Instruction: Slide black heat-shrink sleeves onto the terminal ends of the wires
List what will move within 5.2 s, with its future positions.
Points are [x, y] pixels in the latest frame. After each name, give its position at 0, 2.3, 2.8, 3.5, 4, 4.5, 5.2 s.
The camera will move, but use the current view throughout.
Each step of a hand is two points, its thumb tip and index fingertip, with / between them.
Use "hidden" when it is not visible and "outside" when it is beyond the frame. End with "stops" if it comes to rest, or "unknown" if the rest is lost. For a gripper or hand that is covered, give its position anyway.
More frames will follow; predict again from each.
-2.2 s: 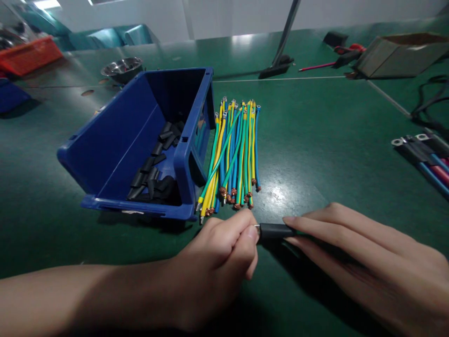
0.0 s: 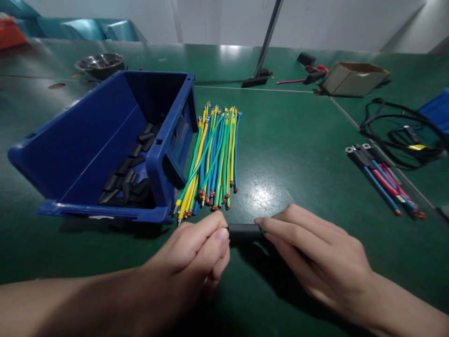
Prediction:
green-yellow wire with black sleeve: [254, 231] [263, 225] [254, 235] [258, 236] [257, 238] [251, 243] [256, 232]
left hand: [229, 225]/[218, 267] [240, 218]/[226, 254] [233, 221]/[224, 263] [232, 225]/[225, 273] [230, 227]/[214, 277] [231, 229]/[215, 273] [229, 217]/[218, 262]
right hand: [274, 236]/[255, 230] [298, 252]/[288, 208] [251, 244]/[257, 238] [264, 242]/[264, 242] [268, 239]/[257, 234] [261, 247]/[268, 258] [268, 238]/[267, 243]

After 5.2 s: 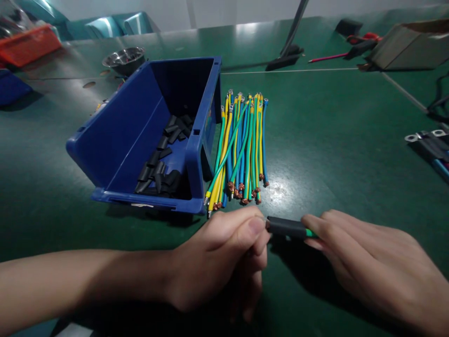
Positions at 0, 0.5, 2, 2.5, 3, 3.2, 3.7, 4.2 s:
green-yellow wire with black sleeve: [299, 230] [300, 230] [304, 234] [303, 227] [304, 226] [306, 228] stops
left hand: [270, 213]/[259, 257] [277, 214]/[255, 250] [285, 233]/[265, 264] [278, 227]/[263, 255] [271, 218]/[267, 245] [270, 216]/[269, 244] [276, 220]/[272, 250] [277, 222]/[272, 253]
right hand: [313, 237]/[308, 241] [336, 239]/[291, 217] [315, 240]/[295, 224] [320, 233]/[301, 228] [329, 233]/[306, 226] [325, 234]/[306, 227] [311, 241]/[305, 228] [316, 232]/[308, 227]

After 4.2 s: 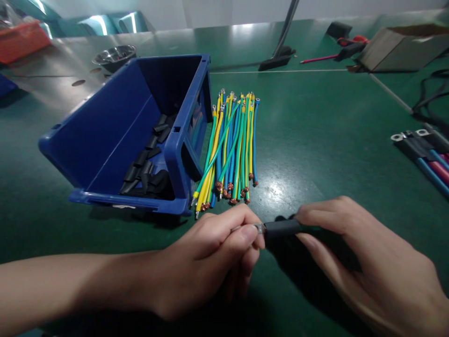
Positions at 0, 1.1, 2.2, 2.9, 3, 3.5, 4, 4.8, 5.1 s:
green-yellow wire with black sleeve: [295, 227] [294, 228] [301, 231] [296, 240] [293, 243] [295, 229] [298, 230] stops
right hand: [302, 232]/[295, 227] [300, 238]/[293, 218] [314, 224]/[292, 215] [312, 242]/[299, 254] [314, 242]/[305, 260] [306, 229]/[296, 238] [307, 232]/[294, 237] stops

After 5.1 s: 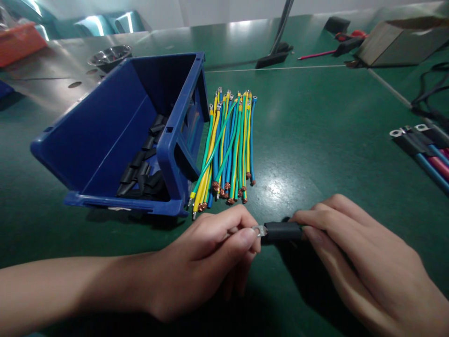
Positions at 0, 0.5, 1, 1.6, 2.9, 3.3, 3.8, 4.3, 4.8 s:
green-yellow wire with black sleeve: [295, 231] [296, 233] [295, 238] [294, 232] [292, 231] [291, 231] [293, 229] [290, 224] [288, 225]
left hand: [263, 223]/[254, 253] [264, 229]/[255, 255] [263, 231]/[254, 258] [266, 223]/[253, 253] [264, 224]/[253, 253] [263, 224]/[252, 252] [261, 224]/[253, 252] [262, 227]/[252, 241] [262, 220]/[252, 245]
right hand: [305, 233]/[292, 235] [308, 235]/[295, 236] [307, 242]/[299, 248] [303, 239]/[285, 229] [294, 242]/[284, 231] [296, 245]/[286, 230] [313, 237]/[286, 228] [302, 230]/[285, 225] [300, 240]/[276, 216]

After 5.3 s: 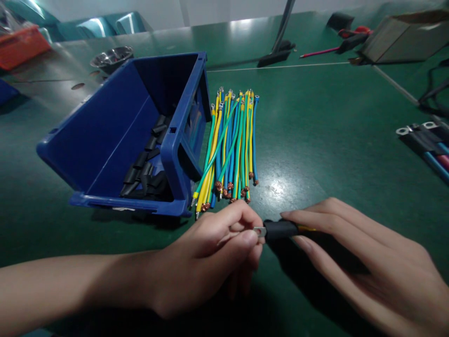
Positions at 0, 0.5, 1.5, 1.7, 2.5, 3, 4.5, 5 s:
green-yellow wire with black sleeve: [295, 228] [296, 228] [291, 229] [284, 235] [297, 254] [292, 223] [286, 219] [283, 219]
left hand: [272, 225]/[260, 249] [265, 222]/[256, 247] [269, 224]/[255, 255] [254, 217]/[249, 255] [250, 221]/[252, 262] [246, 205]/[250, 241] [237, 202]/[238, 239] [238, 204]/[239, 235]
right hand: [300, 245]/[284, 226] [299, 243]/[284, 223] [301, 240]/[286, 233] [300, 251]/[277, 237] [303, 262]/[330, 281] [312, 230]/[301, 225] unknown

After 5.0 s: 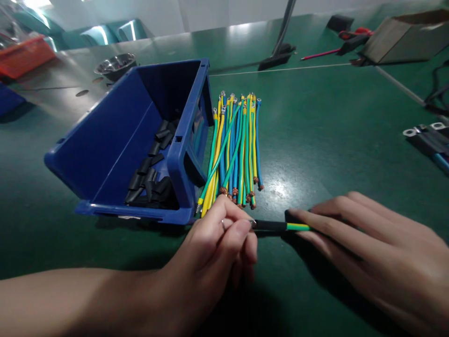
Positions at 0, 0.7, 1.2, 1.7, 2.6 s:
green-yellow wire with black sleeve: [290, 227] [308, 202] [296, 198] [286, 216] [300, 179]
left hand: [244, 211]/[246, 244] [254, 261]/[268, 217] [264, 264]/[269, 212] unknown
right hand: [310, 232]/[292, 218] [313, 230]/[331, 240] [312, 223]/[307, 201] [302, 272]/[281, 234] [319, 224]/[294, 201]

